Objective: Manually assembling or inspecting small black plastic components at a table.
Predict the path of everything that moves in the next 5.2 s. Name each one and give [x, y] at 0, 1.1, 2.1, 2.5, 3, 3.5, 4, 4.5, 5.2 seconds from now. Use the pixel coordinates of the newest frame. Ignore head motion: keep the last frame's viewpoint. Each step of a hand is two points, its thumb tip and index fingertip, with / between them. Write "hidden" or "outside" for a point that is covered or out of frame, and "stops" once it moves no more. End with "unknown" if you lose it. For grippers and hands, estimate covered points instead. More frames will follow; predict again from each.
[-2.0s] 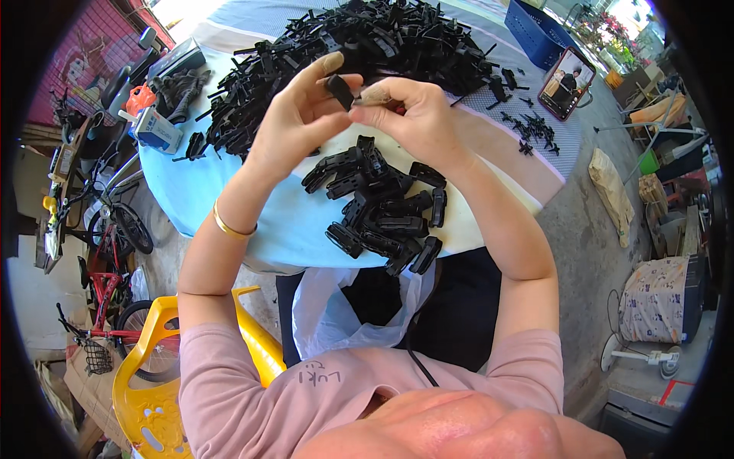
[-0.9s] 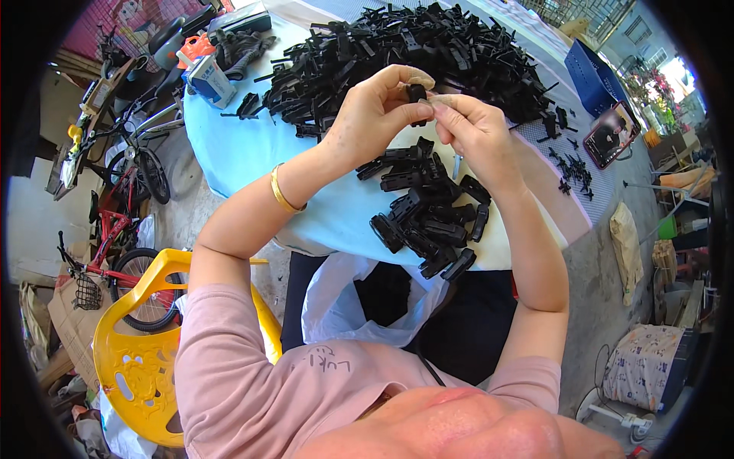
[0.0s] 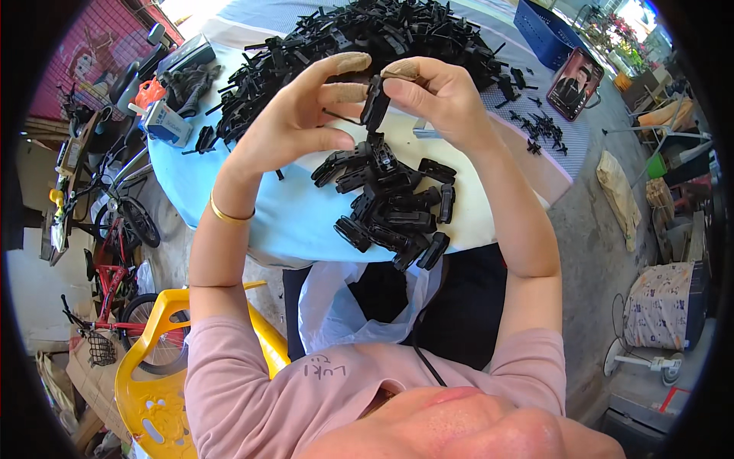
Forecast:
metal trimming tool: [408, 92] [390, 114] [410, 110] [412, 108] [398, 90] [386, 102] [403, 110] [393, 120] [392, 125]
small black plastic part: [375, 103] [356, 90] hidden hidden hidden hidden hidden hidden hidden
small black plastic part: hidden hidden hidden hidden [334, 101] [354, 93] [373, 91] [357, 89] [354, 96]
left hand: [363, 142]/[370, 74] [364, 108]/[357, 80] [358, 130]/[358, 102] [313, 117]/[328, 108] [325, 108]/[342, 92] [352, 87]/[358, 66] [374, 115]/[373, 71] [362, 100]/[355, 78] [364, 107]/[359, 89]
right hand: [381, 94]/[375, 81] [376, 93]/[368, 96] [390, 69]/[382, 74] [389, 73]/[384, 77] [376, 87]/[374, 82] [357, 114]/[365, 101] [383, 76]/[384, 76] [374, 90]/[367, 93] [370, 99]/[367, 108]

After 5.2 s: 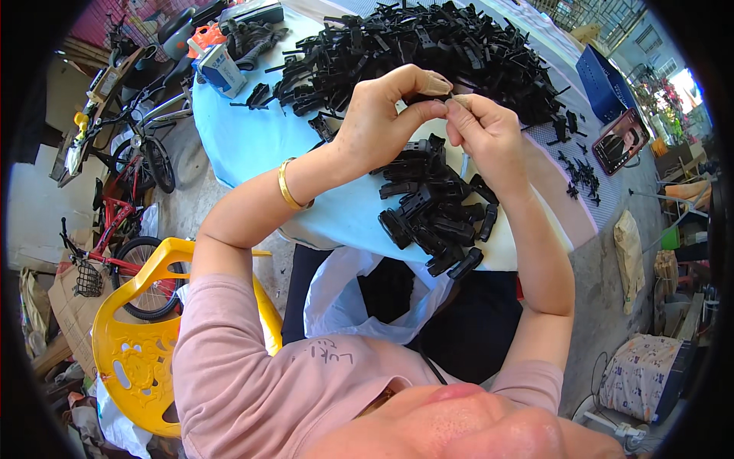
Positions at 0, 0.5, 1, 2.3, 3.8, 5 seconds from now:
metal trimming tool: [462, 135] [474, 107] [468, 126] [475, 125] [503, 126] [472, 134]
small black plastic part: [434, 96] [417, 76] [440, 97] [375, 133] [375, 133] hidden
left hand: [442, 110]/[441, 91] [407, 58]/[431, 50] [448, 117]/[453, 85] [352, 126]/[367, 100] [447, 85]/[435, 34] [449, 115]/[446, 72]
right hand: [449, 104]/[441, 112] [450, 110]/[462, 94] [460, 98]/[451, 99] [470, 92]/[460, 88] [501, 75]/[502, 64] [463, 92]/[457, 92]

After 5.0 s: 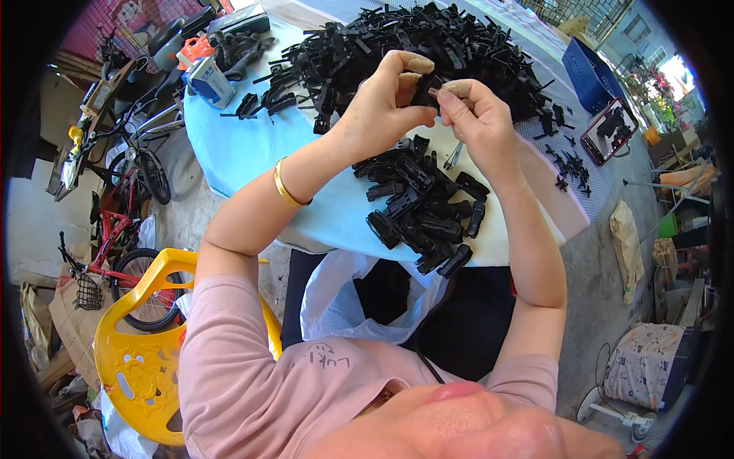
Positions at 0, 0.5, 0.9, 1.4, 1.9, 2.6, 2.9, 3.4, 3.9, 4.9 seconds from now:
metal trimming tool: [453, 132] [453, 136] [470, 107] [477, 107] [468, 118] [455, 132] [456, 135] [475, 102] [477, 102] [455, 120]
small black plastic part: [424, 92] [428, 90] [411, 64] [423, 97] [436, 99] [418, 84] [422, 86] [432, 98] [418, 168] hidden
small black plastic part: hidden hidden hidden hidden hidden hidden hidden hidden [441, 87] [412, 81]
left hand: [429, 115]/[425, 73] [436, 103]/[434, 78] [410, 59]/[419, 35] [419, 81]/[433, 68] [438, 116]/[444, 79] [433, 102]/[435, 72] [434, 101]/[436, 76] [439, 118]/[443, 68] [411, 69]/[413, 75] [423, 99]/[431, 70]
right hand: [442, 92]/[436, 92] [442, 94]/[432, 97] [448, 88]/[448, 81] [448, 100]/[451, 86] [447, 100]/[446, 85] [442, 95]/[429, 90] [441, 98]/[430, 91] [454, 92]/[458, 83] [454, 104]/[458, 85] [448, 90]/[437, 82]

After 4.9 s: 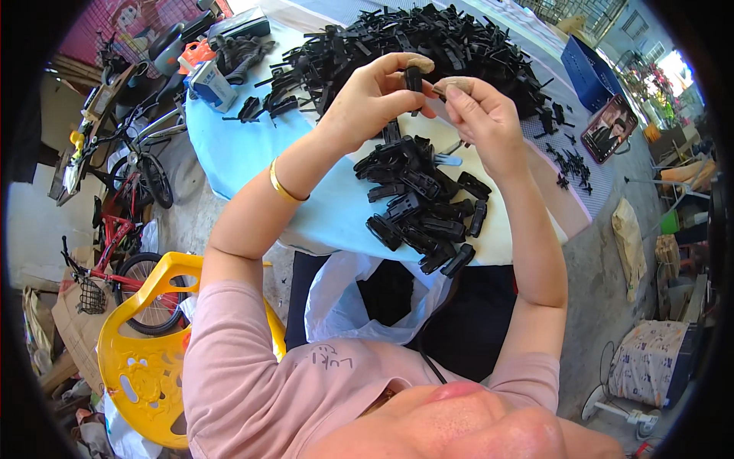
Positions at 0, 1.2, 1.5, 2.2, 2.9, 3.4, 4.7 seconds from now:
metal trimming tool: [456, 120] [468, 116] [478, 123] [468, 119] [458, 125] [455, 131] [445, 120]
small black plastic part: [414, 83] [438, 114] [455, 115] [433, 94] [430, 89] [421, 95] hidden
left hand: [425, 100]/[432, 71] [431, 140]/[449, 69] [409, 171]/[450, 69] [437, 111]/[429, 100] [437, 110]/[426, 87] [434, 108]/[427, 88] [420, 83]/[417, 66]
right hand: [450, 91]/[438, 84] [444, 104]/[444, 88] [464, 98]/[453, 84] [460, 88]/[451, 78] [445, 99]/[439, 98] [442, 101]/[436, 104] [422, 123]/[428, 108]

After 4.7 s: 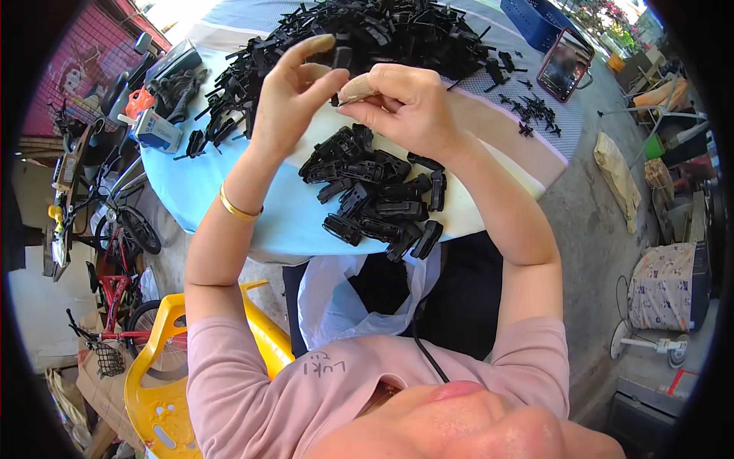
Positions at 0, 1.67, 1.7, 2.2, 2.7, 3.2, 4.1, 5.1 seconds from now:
metal trimming tool: [369, 101] [382, 104] [381, 103] [394, 92] [392, 79] [382, 99] [451, 61] [374, 99]
small black plastic part: [341, 63] [341, 74] [340, 74] [355, 80] [364, 96] [346, 76] [373, 99] hidden
left hand: [339, 71]/[334, 55] [357, 87]/[347, 65] [357, 87]/[347, 65] [357, 98]/[343, 54] [346, 112]/[359, 65] [355, 94]/[340, 80] [375, 123]/[373, 89] [343, 76]/[361, 55]
right hand: [347, 111]/[347, 95] [363, 78]/[354, 83] [363, 78]/[355, 83] [363, 75]/[358, 73] [370, 75]/[363, 67] [368, 77]/[364, 79] [423, 34]/[416, 34] [363, 108]/[361, 101]

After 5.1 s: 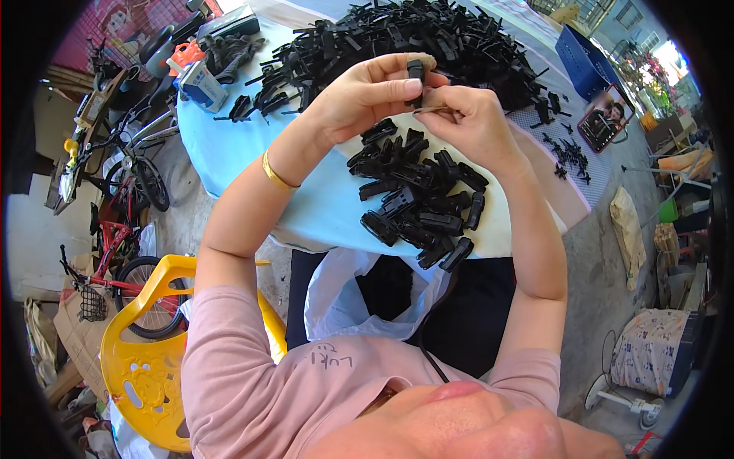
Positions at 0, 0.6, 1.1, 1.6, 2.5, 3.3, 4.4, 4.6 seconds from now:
metal trimming tool: [438, 110] [451, 114] [453, 108] [471, 105] [453, 116] [501, 95] [453, 94] [449, 112]
small black plastic part: [415, 80] [415, 78] [419, 77] [439, 104] [416, 86] [438, 130] [428, 122] [428, 122]
left hand: [419, 81]/[435, 65] [428, 98]/[430, 65] [427, 95]/[422, 54] [414, 132]/[433, 70] [436, 106]/[421, 75] [439, 150]/[444, 120] [419, 95]/[418, 62] [427, 105]/[420, 74]
right hand: [426, 116]/[425, 109] [437, 89]/[425, 83] [440, 82]/[428, 79] [453, 87]/[442, 79] [437, 93]/[431, 95] [496, 102]/[494, 91] [446, 84]/[436, 71] [432, 90]/[423, 89]

